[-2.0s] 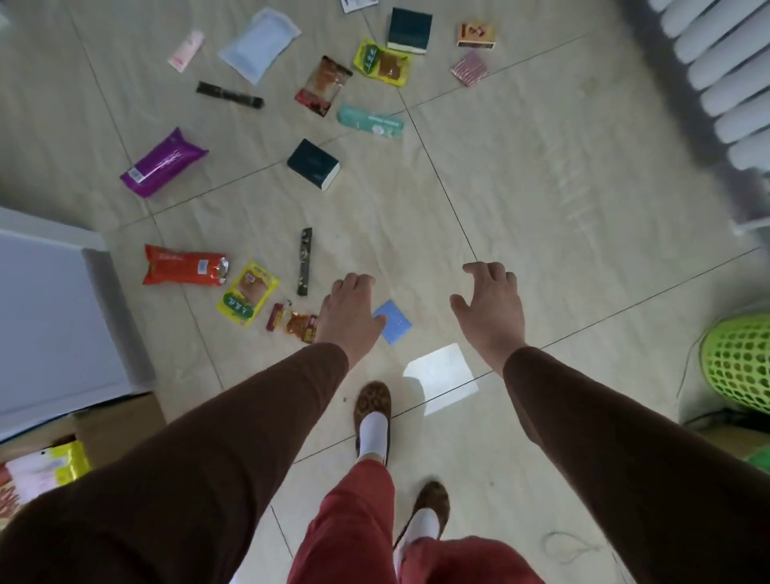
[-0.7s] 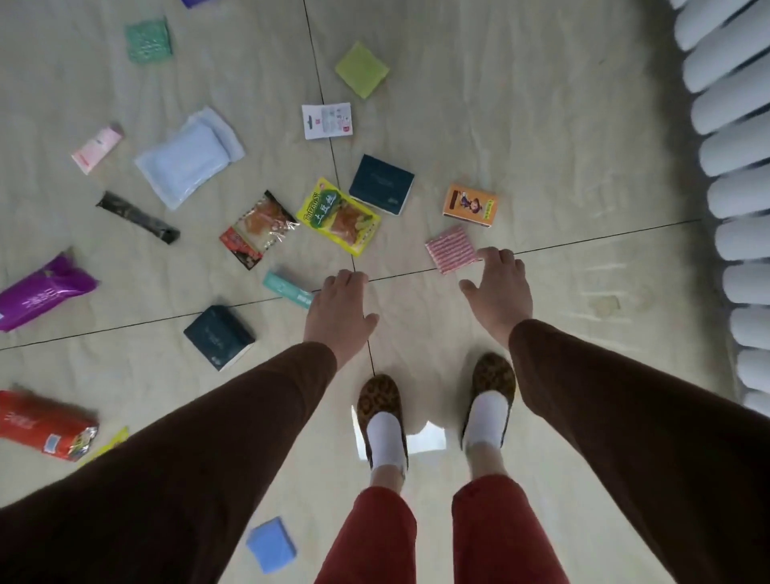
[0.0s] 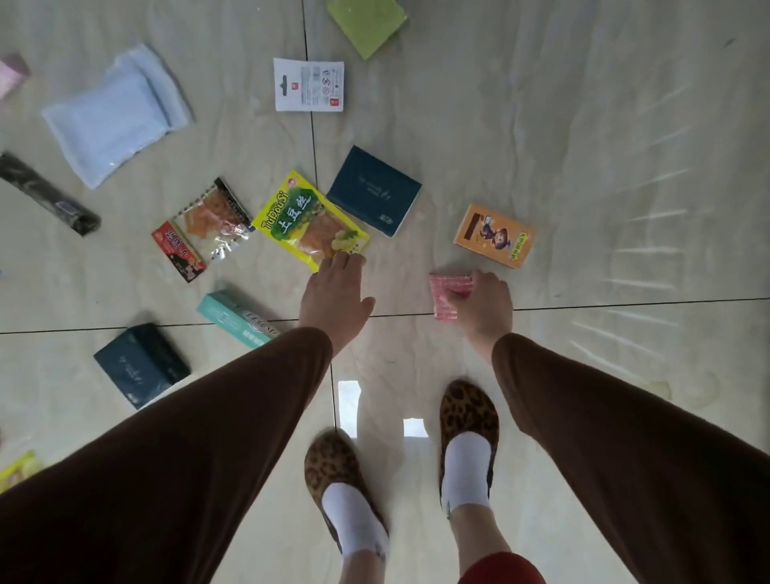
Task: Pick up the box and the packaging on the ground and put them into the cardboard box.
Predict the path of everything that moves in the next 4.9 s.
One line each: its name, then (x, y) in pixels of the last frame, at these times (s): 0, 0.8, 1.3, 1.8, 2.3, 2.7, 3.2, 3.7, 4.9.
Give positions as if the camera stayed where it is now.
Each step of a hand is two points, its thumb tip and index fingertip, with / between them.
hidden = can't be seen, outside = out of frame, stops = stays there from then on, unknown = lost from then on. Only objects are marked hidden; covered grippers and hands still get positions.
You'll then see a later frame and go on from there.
pink striped sponge: (452, 296) (472, 259) (426, 275) (379, 217) (307, 113) (348, 200) (287, 350) outside outside
small orange box: (494, 236) (463, 235) (436, 249) (392, 194) (323, 125) (345, 178) (237, 345) outside outside
white hang-tab package: (309, 85) (309, 85) (309, 85) (309, 85) (289, 67) (334, 150) (227, 286) outside outside
dark green tissue pack: (374, 190) (394, 203) (319, 246) (304, 241) (269, 195) (280, 243) (176, 470) outside outside
yellow snack packet: (310, 223) (310, 223) (295, 206) (268, 208) (237, 158) (243, 206) (102, 436) outside outside
left hand: (373, 297)/(361, 263) (389, 210)/(371, 175) (321, 228)/(294, 245) (301, 224)/(266, 232) (256, 177)/(231, 182) (261, 226)/(239, 235) (91, 508)/(67, 521) outside outside
right hand: (441, 289)/(466, 280) (467, 249)/(488, 231) (414, 264)/(434, 261) (361, 204)/(385, 191) (259, 96)/(307, 103) (322, 187)/(348, 137) (199, 382)/(232, 342) outside outside

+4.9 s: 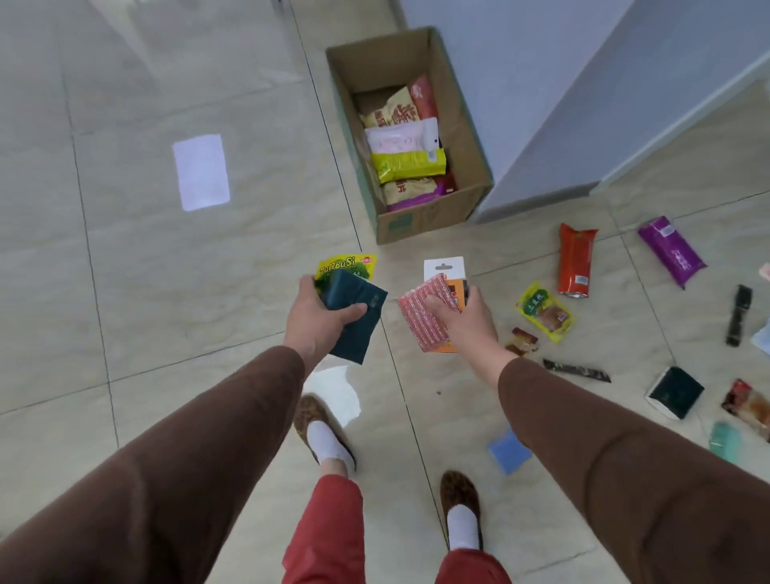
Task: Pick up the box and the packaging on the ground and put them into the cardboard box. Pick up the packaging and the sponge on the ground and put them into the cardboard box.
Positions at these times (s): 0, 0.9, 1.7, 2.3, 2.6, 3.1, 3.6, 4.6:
pink striped sponge: (428, 313) (405, 202) (406, 186) (401, 152) (401, 152) (401, 152) (401, 152) hidden
small orange box: (454, 299) (426, 147) (391, 143) hidden hidden hidden hidden hidden
white hang-tab package: (444, 270) (434, 157) (425, 180) (414, 180) (409, 180) (409, 180) (409, 180) hidden
dark green tissue pack: (355, 314) (371, 140) (400, 132) (395, 133) (395, 133) (395, 133) hidden hidden
yellow snack packet: (345, 267) (386, 109) (418, 114) (412, 118) (412, 118) (412, 118) hidden hidden
left hand: (366, 303)/(333, 287) (378, 93)/(365, 75) (389, 102)/(412, 78) (413, 140)/(439, 136) (459, 251)/(492, 247) (609, 413)/(634, 400) outside outside
right hand: (428, 294)/(446, 292) (409, 130)/(423, 147) (414, 148)/(433, 157) (430, 202)/(454, 204) (475, 327)/(503, 331) (652, 510)/(674, 508) outside outside

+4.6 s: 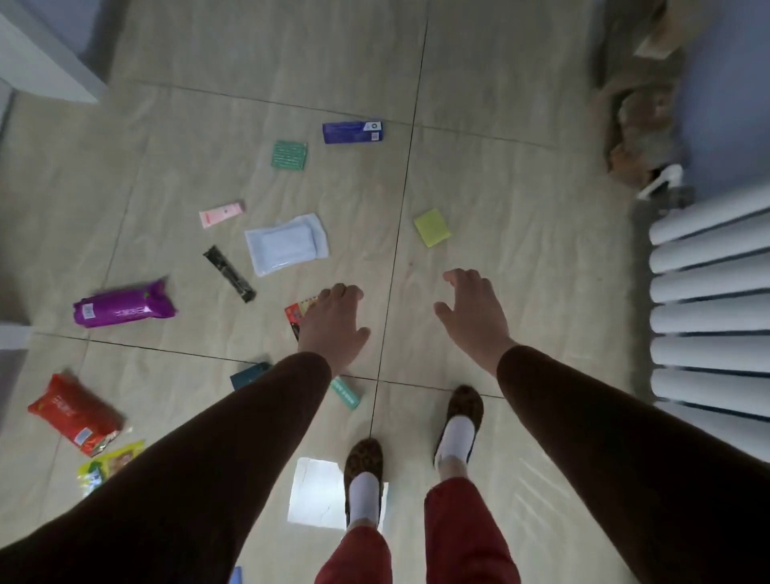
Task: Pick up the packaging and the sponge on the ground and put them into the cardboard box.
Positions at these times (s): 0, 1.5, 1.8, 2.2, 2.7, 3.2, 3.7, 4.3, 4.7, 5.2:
yellow-green sponge: (432, 228) (367, 165) (351, 145) (316, 157) (292, 175) (308, 177) (266, 269) outside outside outside
long dark blue box: (353, 131) (353, 131) (353, 131) (297, 147) (276, 160) (281, 160) (224, 261) outside outside outside
green striped sponge: (289, 154) (289, 154) (289, 154) (289, 154) (281, 147) (286, 145) (221, 234) outside outside outside
white plastic pouch: (286, 244) (286, 244) (286, 247) (246, 233) (236, 232) (241, 252) (224, 399) outside outside outside
left hand: (364, 328)/(359, 299) (293, 237)/(291, 216) (294, 255)/(287, 227) (261, 225)/(248, 221) (247, 221)/(236, 204) (243, 227)/(233, 216) (223, 367)/(198, 353) outside outside outside
right hand: (441, 302)/(448, 274) (361, 162)/(371, 146) (351, 145)/(352, 125) (305, 156)/(309, 150) (279, 169)/(286, 160) (294, 171)/(288, 158) (249, 270)/(238, 247) outside outside outside

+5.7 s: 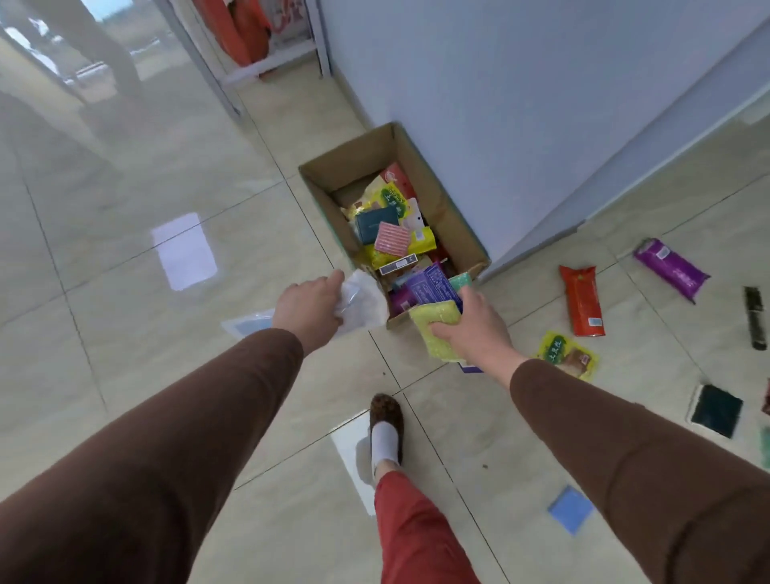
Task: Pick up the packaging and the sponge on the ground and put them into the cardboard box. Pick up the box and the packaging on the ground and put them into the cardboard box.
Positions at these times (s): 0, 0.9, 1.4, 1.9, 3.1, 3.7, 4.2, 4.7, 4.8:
yellow-green sponge: (439, 330) (418, 268) (421, 286) (421, 286) hidden hidden hidden hidden hidden
long dark blue box: (433, 291) (422, 256) (430, 265) (430, 265) hidden hidden hidden hidden hidden
green striped sponge: (461, 282) (439, 257) (448, 273) (448, 273) hidden hidden hidden hidden hidden
white plastic pouch: (313, 308) (361, 212) stops
left hand: (336, 310)/(335, 287) (366, 211)/(398, 179) (395, 242)/(414, 229) (492, 420)/(528, 407) outside outside outside outside outside
right hand: (430, 325)/(451, 308) (402, 249)/(441, 228) (421, 285)/(441, 269) (523, 508)/(562, 495) outside outside outside outside outside

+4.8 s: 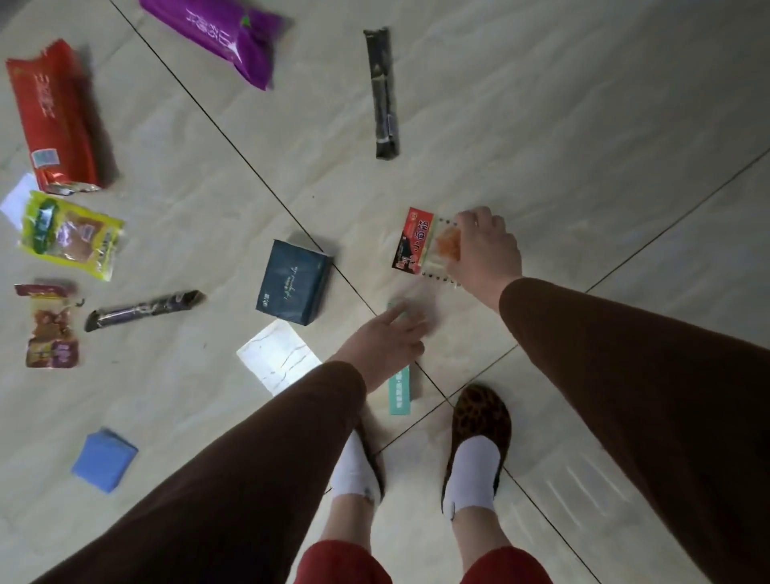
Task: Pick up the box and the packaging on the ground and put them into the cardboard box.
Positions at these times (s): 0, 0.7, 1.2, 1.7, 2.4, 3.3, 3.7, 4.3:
long teal box: (401, 367) (320, 258) (300, 258) (313, 246) (124, 381) outside outside outside
dark green tissue pack: (294, 282) (290, 262) (294, 267) (299, 252) (97, 406) outside outside outside
red and clear snack packet: (432, 247) (428, 267) (381, 166) (371, 151) (150, 322) outside outside outside
black stick sachet: (381, 94) (381, 94) (381, 94) (353, 71) (56, 319) outside outside outside
black stick sachet: (143, 309) (143, 309) (143, 309) (143, 309) (94, 322) outside outside outside
left hand: (380, 358)/(407, 346) (316, 285)/(298, 280) (313, 296)/(250, 245) (306, 280)/(273, 257) (130, 420)/(82, 429) outside outside outside
right hand: (457, 260)/(462, 224) (428, 262)/(451, 236) (373, 166)/(378, 165) (362, 137)/(376, 119) (115, 335)/(135, 323) outside outside outside

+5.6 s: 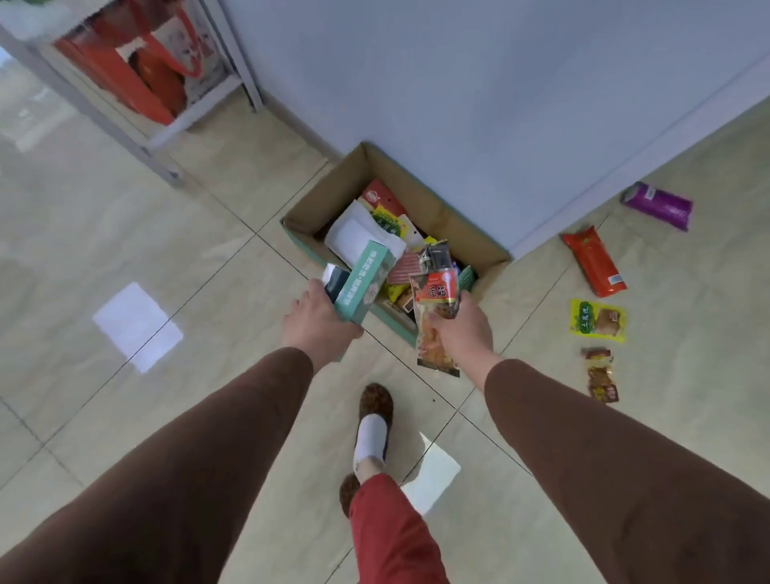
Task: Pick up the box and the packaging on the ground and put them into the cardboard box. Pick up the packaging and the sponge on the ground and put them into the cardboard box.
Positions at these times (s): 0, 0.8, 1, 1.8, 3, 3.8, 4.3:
long teal box: (363, 282) (402, 265) (399, 259) (399, 259) (399, 259) (399, 259) hidden
dark green tissue pack: (337, 283) (389, 236) (383, 252) (383, 252) hidden hidden hidden
red and clear snack packet: (437, 319) (428, 278) (429, 278) (429, 278) (429, 278) (429, 278) hidden
black stick sachet: (440, 255) (450, 242) hidden hidden hidden hidden hidden
black stick sachet: (427, 260) (441, 238) hidden hidden hidden hidden hidden
blue sponge: (653, 461) (653, 461) (653, 461) (653, 461) (653, 461) (674, 420) (658, 353)
small brown snack packet: (600, 374) (600, 374) (600, 374) (600, 374) (600, 374) (622, 373) (616, 327)
left hand: (358, 327)/(328, 298) (407, 255)/(383, 204) (390, 262)/(396, 231) (522, 384)/(553, 357) (633, 412)/(650, 401) (621, 375)/(616, 368) (610, 327)/(613, 314)
right hand: (428, 309)/(441, 303) (426, 259)/(472, 258) (432, 284)/(455, 275) (593, 492)/(620, 478) (693, 488)/(705, 482) (669, 423)/(682, 427) (657, 352)/(661, 354)

